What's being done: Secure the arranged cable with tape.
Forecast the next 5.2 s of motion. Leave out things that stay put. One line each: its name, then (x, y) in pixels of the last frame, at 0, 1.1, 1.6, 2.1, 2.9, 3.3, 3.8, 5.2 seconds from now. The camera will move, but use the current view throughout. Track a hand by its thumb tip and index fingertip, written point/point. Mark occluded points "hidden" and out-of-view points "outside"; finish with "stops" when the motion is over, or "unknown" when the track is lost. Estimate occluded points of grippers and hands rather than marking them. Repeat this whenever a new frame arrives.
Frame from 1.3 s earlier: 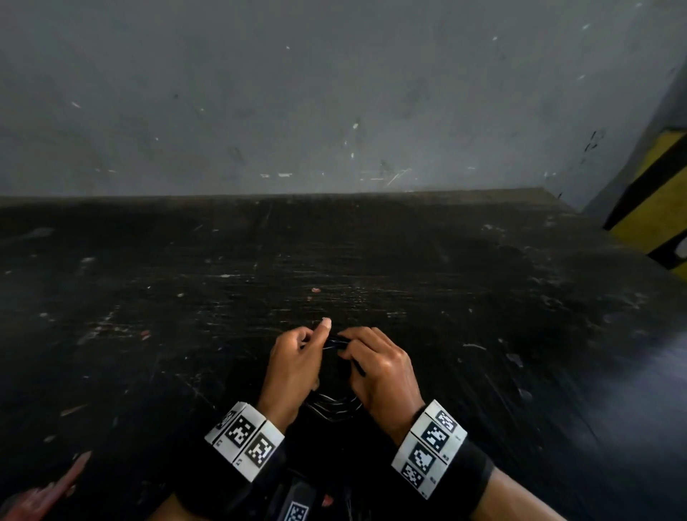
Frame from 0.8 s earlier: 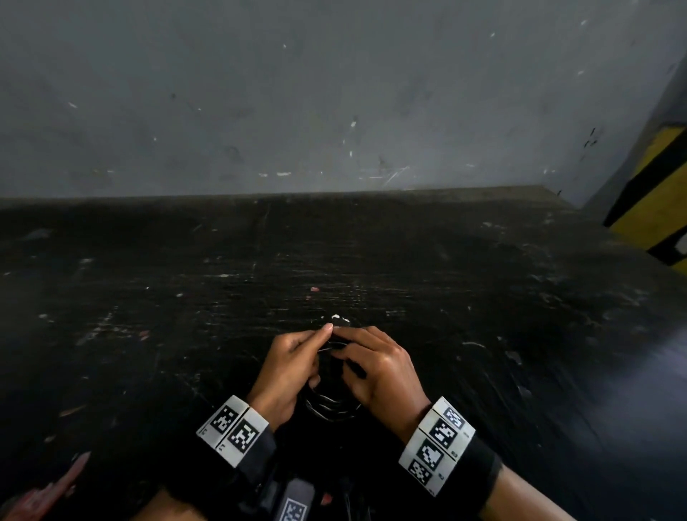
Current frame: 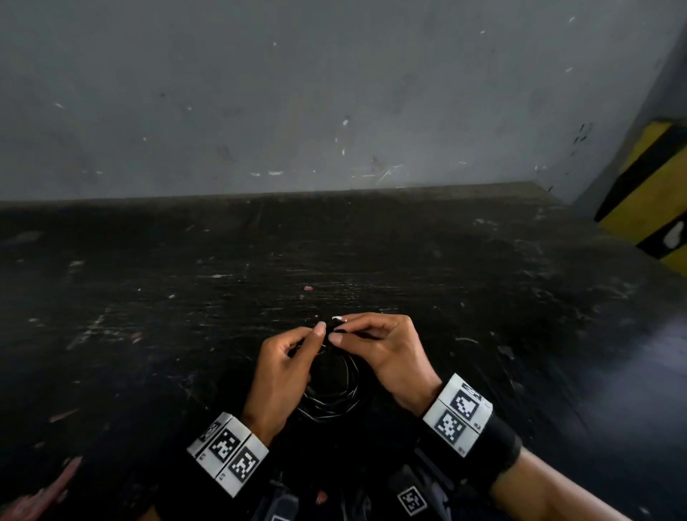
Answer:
coiled black cable: (328, 381) (319, 359) (331, 385) (311, 396) outside outside outside (162, 464)
black tape strip: (336, 323) (364, 337) (368, 413) (324, 444) outside outside hidden hidden
left hand: (322, 325)/(336, 343) (304, 339)/(306, 345) (324, 320)/(323, 354) (304, 343)/(302, 376) (59, 487)/(75, 468) outside (68, 509)/outside (173, 400)/(154, 440)
right hand: (334, 338)/(337, 331) (357, 335)/(354, 337) (332, 371)/(329, 338) (322, 384)/(330, 374) (153, 476)/(171, 480) outside/(179, 502) (192, 518)/(199, 509) (175, 414)/(181, 413)

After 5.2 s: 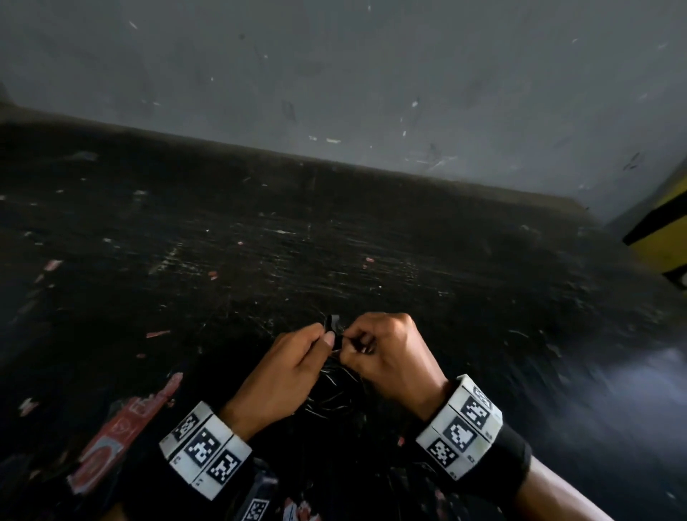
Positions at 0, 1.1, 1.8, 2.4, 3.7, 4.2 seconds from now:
coiled black cable: (331, 385) (322, 381) (327, 369) (336, 321) (337, 337) (347, 354)
black tape strip: hidden hidden hidden (323, 367) (332, 379) (318, 392)
black tape strip: (337, 329) (353, 330) (364, 307) (367, 302) (338, 279) (358, 308)
left hand: (334, 334)/(325, 364) (346, 332)/(345, 337) (345, 312)/(346, 321) (322, 274)/(317, 290) (329, 286)/(332, 304) (350, 305)/(341, 326)
right hand: (342, 346)/(341, 346) (376, 339)/(340, 318) (374, 301)/(368, 298) (348, 313)/(355, 308) (337, 305)/(333, 296) (356, 314)/(361, 303)

